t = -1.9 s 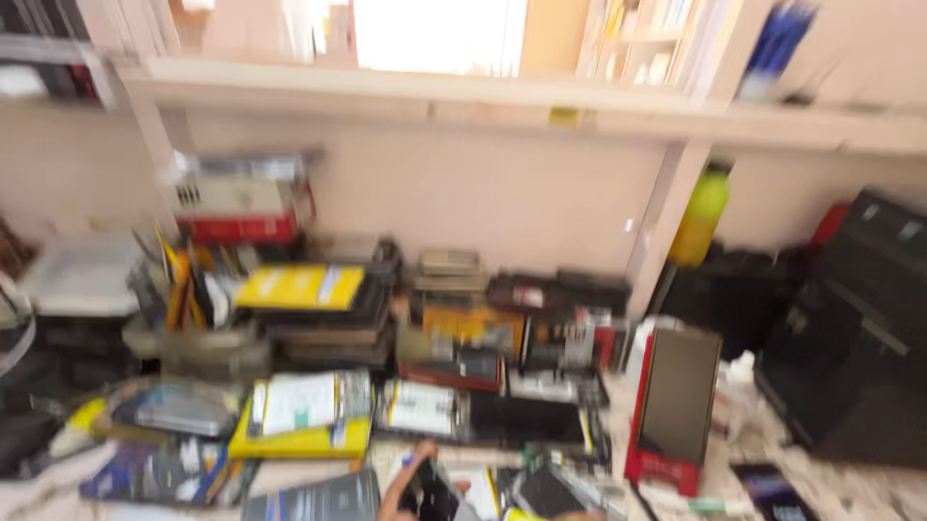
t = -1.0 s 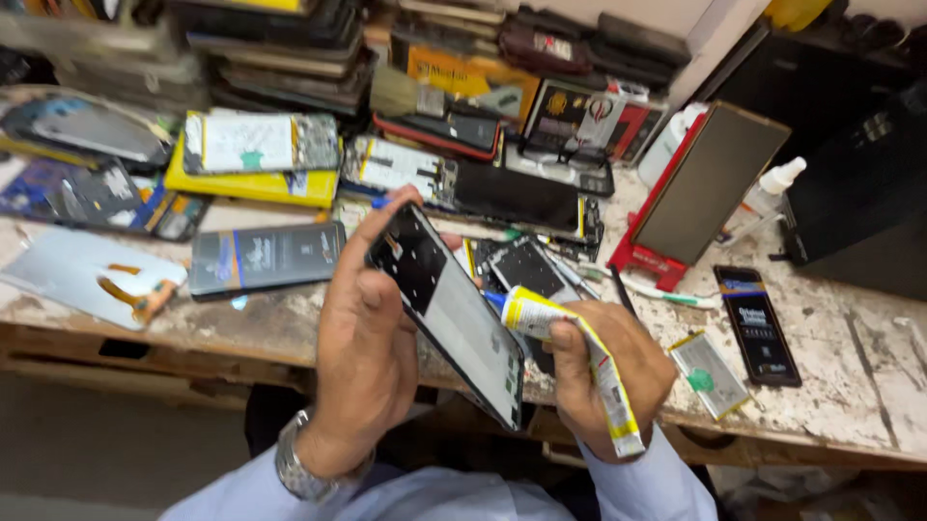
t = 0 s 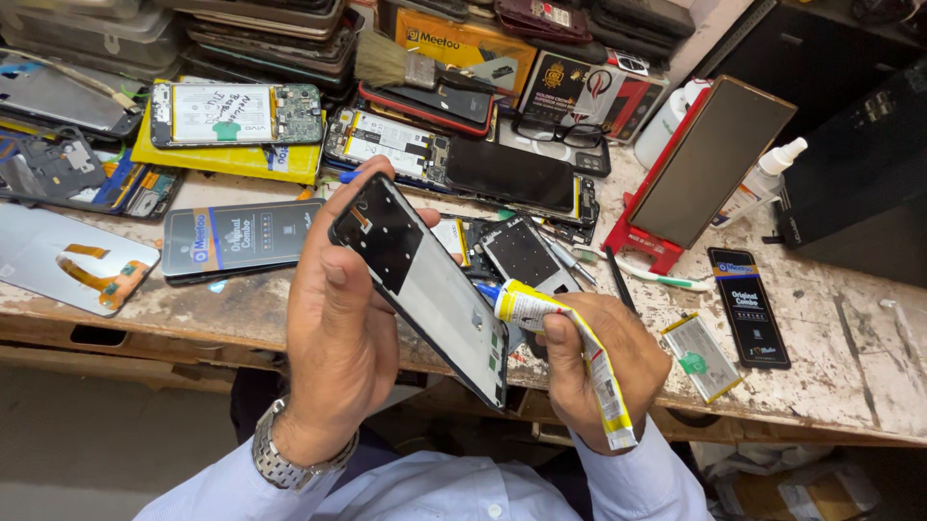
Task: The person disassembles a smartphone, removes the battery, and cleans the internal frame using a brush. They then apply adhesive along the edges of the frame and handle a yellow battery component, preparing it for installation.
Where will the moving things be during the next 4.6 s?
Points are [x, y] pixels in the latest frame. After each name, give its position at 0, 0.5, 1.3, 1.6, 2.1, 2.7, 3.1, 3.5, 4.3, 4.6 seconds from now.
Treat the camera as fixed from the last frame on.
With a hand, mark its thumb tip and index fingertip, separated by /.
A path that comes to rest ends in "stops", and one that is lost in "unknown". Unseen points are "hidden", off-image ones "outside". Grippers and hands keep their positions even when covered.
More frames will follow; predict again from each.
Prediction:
silver and black phone frame: [424, 289] [416, 286] [402, 276] [396, 272] [383, 269] [371, 266] [360, 345] [427, 395] stops
yellow glue tube with blue nozzle: [577, 330] [574, 333] [574, 337] [574, 339] [570, 340] [569, 344] [649, 326] [613, 319] stops
left hand: [333, 263]/[374, 171] [318, 259]/[371, 167] [297, 248]/[348, 159] [286, 249]/[342, 156] [272, 250]/[329, 151] [255, 251]/[321, 152] [220, 253]/[372, 203] [318, 291]/[478, 265] [326, 294]/[484, 267] [330, 296]/[482, 266]
right hand: [549, 309]/[557, 303] [547, 313]/[553, 305] [548, 317]/[557, 311] [549, 319]/[555, 312] [548, 319]/[553, 315] [549, 322]/[554, 319] [624, 302]/[594, 289] [582, 307]/[557, 284] stops

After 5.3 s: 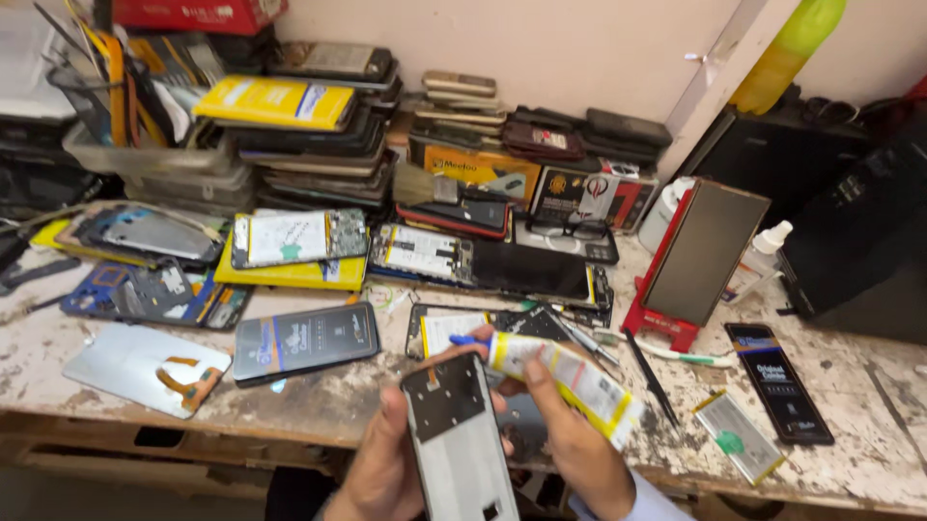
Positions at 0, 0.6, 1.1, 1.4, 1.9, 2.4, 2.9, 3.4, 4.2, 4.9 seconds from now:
silver and black phone frame: [459, 449] [281, 426] [214, 434] [198, 445] [222, 454] [223, 457] [236, 443] [256, 442] [355, 421] [388, 409]
yellow glue tube with blue nozzle: [565, 376] [514, 303] [442, 271] [459, 282] stops
yellow-backed phone display panel: [306, 340] [306, 340] [306, 340] [306, 340] [297, 337] [296, 324] [297, 282] [407, 232] [543, 315] [610, 327]
left hand: [381, 395]/[480, 353] [140, 393]/[280, 320] [26, 444]/[177, 340] [9, 453]/[155, 351] [43, 464]/[170, 355] [53, 464]/[176, 356] [80, 449]/[191, 354] [112, 432]/[231, 358] [261, 380]/[339, 334] [339, 449]/[329, 359]
right hand: [534, 366]/[504, 352] [501, 308]/[482, 294] [435, 276]/[444, 257] [442, 262]/[460, 215] [333, 371]/[301, 310] [329, 356]/[301, 298] [335, 310]/[316, 275] [452, 219]/[409, 224] [580, 315]/[557, 296] [644, 333]/[615, 319]

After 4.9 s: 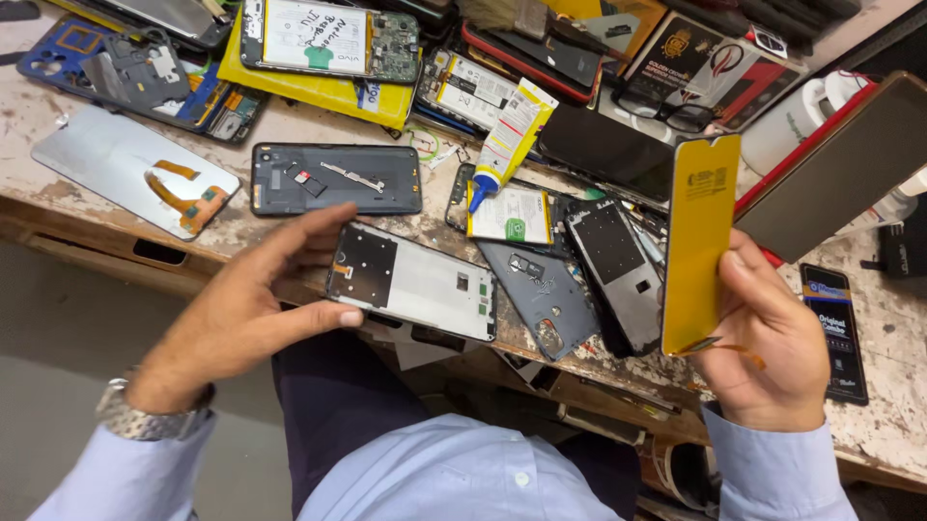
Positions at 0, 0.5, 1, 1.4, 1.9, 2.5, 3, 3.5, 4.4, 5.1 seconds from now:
silver and black phone frame: [411, 282] [424, 287] [438, 291] [450, 295] stops
yellow-backed phone display panel: [698, 243] [665, 208] [686, 196] [640, 281] [723, 372] [650, 393] [624, 419] [621, 424] [617, 431] [602, 424]
left hand: [354, 318]/[349, 211] [324, 250]/[344, 213] [349, 222]/[362, 185] [468, 242]/[490, 141] [634, 352]/[652, 311] [614, 375]/[617, 320] [590, 334]/[595, 328] [590, 350]/[598, 335] [585, 360]/[595, 337] [584, 380]/[594, 330]
right hand: [741, 259]/[707, 235] [691, 190]/[666, 165] [688, 206]/[665, 189] [649, 252]/[624, 231] [721, 242]/[698, 206] [660, 325]/[694, 295] [618, 358]/[645, 339] [609, 349]/[632, 328] [604, 351]/[622, 342] [793, 320]/[799, 319]

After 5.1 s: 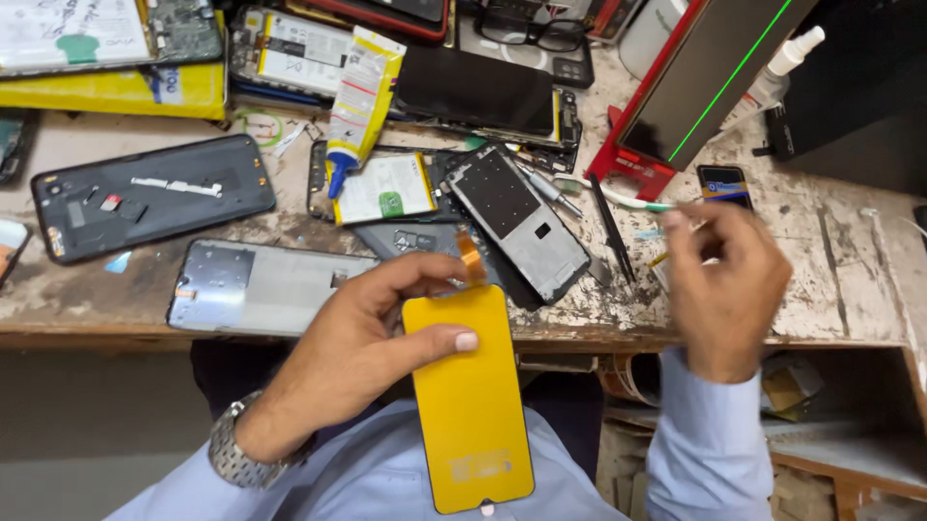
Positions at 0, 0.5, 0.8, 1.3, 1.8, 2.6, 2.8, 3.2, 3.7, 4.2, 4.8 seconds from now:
yellow-backed phone display panel: [468, 398] [481, 415] [472, 421] [473, 432] [472, 431] [461, 320] [464, 309] [473, 306] [492, 283] [500, 272] [508, 254]
left hand: [463, 342]/[468, 282] [483, 352]/[492, 319] [467, 301]/[473, 329] [476, 329]/[479, 347] [476, 344]/[475, 353] [438, 269]/[453, 258] [435, 263]/[446, 252] [438, 257]/[442, 247] [440, 247]/[440, 233] [437, 244]/[438, 221] [432, 240]/[435, 202]
right hand: [674, 215]/[681, 212] [528, 305]/[509, 300] [524, 314]/[509, 308] [500, 331]/[506, 310] [500, 348]/[517, 311] [463, 383]/[470, 320] [461, 386]/[466, 312] [459, 402]/[461, 321] [465, 377]/[474, 303] [458, 346]/[482, 284] [471, 352]/[465, 317]

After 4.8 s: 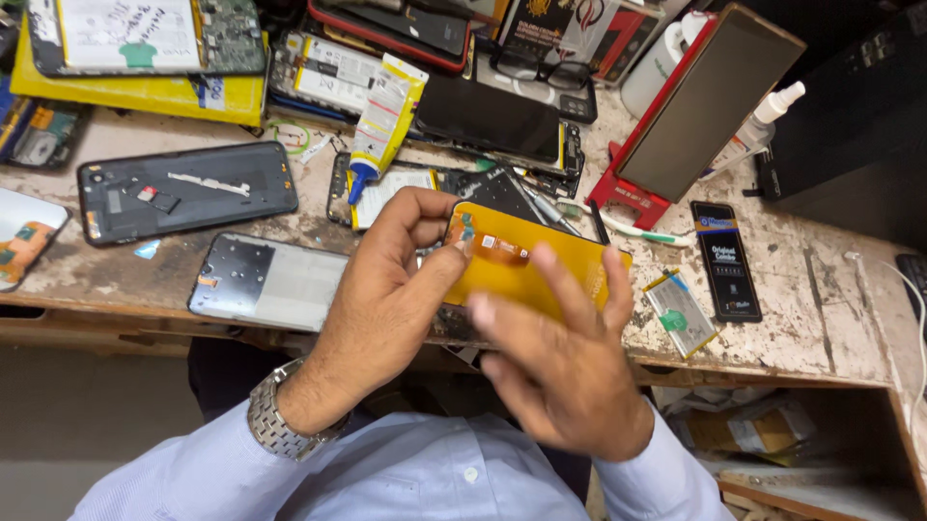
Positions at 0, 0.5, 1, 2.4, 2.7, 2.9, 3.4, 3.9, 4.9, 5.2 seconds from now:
yellow-backed phone display panel: [527, 263] [537, 259] [541, 254] [533, 232] [535, 232] [527, 230] [533, 232] [535, 228] [528, 220] [517, 215]
left hand: [461, 247]/[465, 216] [468, 245]/[468, 208] [469, 241]/[469, 204] [455, 229]/[452, 195] [454, 229]/[451, 193] [449, 230]/[444, 195] [456, 225]/[452, 191] [458, 228]/[453, 189] [448, 223]/[438, 178] [429, 225]/[414, 180]
right hand: [488, 352]/[488, 315] [490, 332]/[499, 286] [484, 349]/[490, 303] [477, 342]/[474, 305] [476, 340]/[470, 305] [493, 332]/[485, 301] [477, 341]/[470, 309] [484, 328]/[479, 317] [607, 293]/[628, 299] [903, 131]/outside

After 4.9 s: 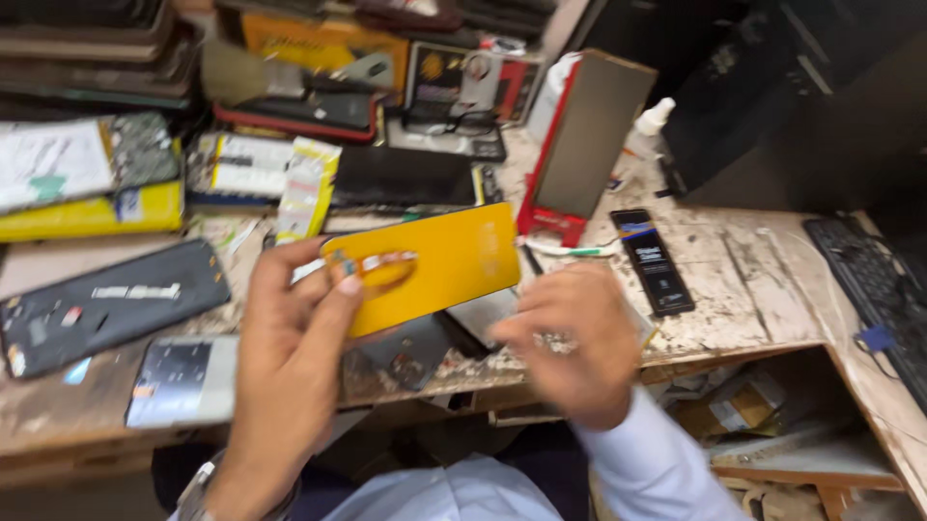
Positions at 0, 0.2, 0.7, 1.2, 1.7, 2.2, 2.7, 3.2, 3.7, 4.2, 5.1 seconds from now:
yellow-backed phone display panel: [423, 269] [420, 264] [376, 293] [355, 333] [407, 299] [438, 271] [436, 260] [428, 257] [424, 261] [411, 266] [403, 271]
green plastic bottle with black cap: hidden outside outside outside [728, 168] [664, 162] [649, 178] stops
left hand: [348, 288]/[333, 250] [337, 292]/[317, 254] [289, 303]/[278, 273] [256, 326]/[248, 299] [329, 325]/[300, 283] [359, 292]/[347, 240] [373, 293]/[357, 242] [365, 298]/[348, 246] [362, 303]/[343, 248] [350, 312]/[329, 257] [340, 325]/[317, 267]
right hand: [507, 317]/[524, 319] [706, 132]/[726, 121] outside outside [729, 163]/[806, 117] [673, 157]/[728, 105] [421, 412]/[426, 329] [408, 410]/[413, 327] [425, 391]/[435, 300] [453, 347]/[469, 293] [436, 359]/[459, 252]

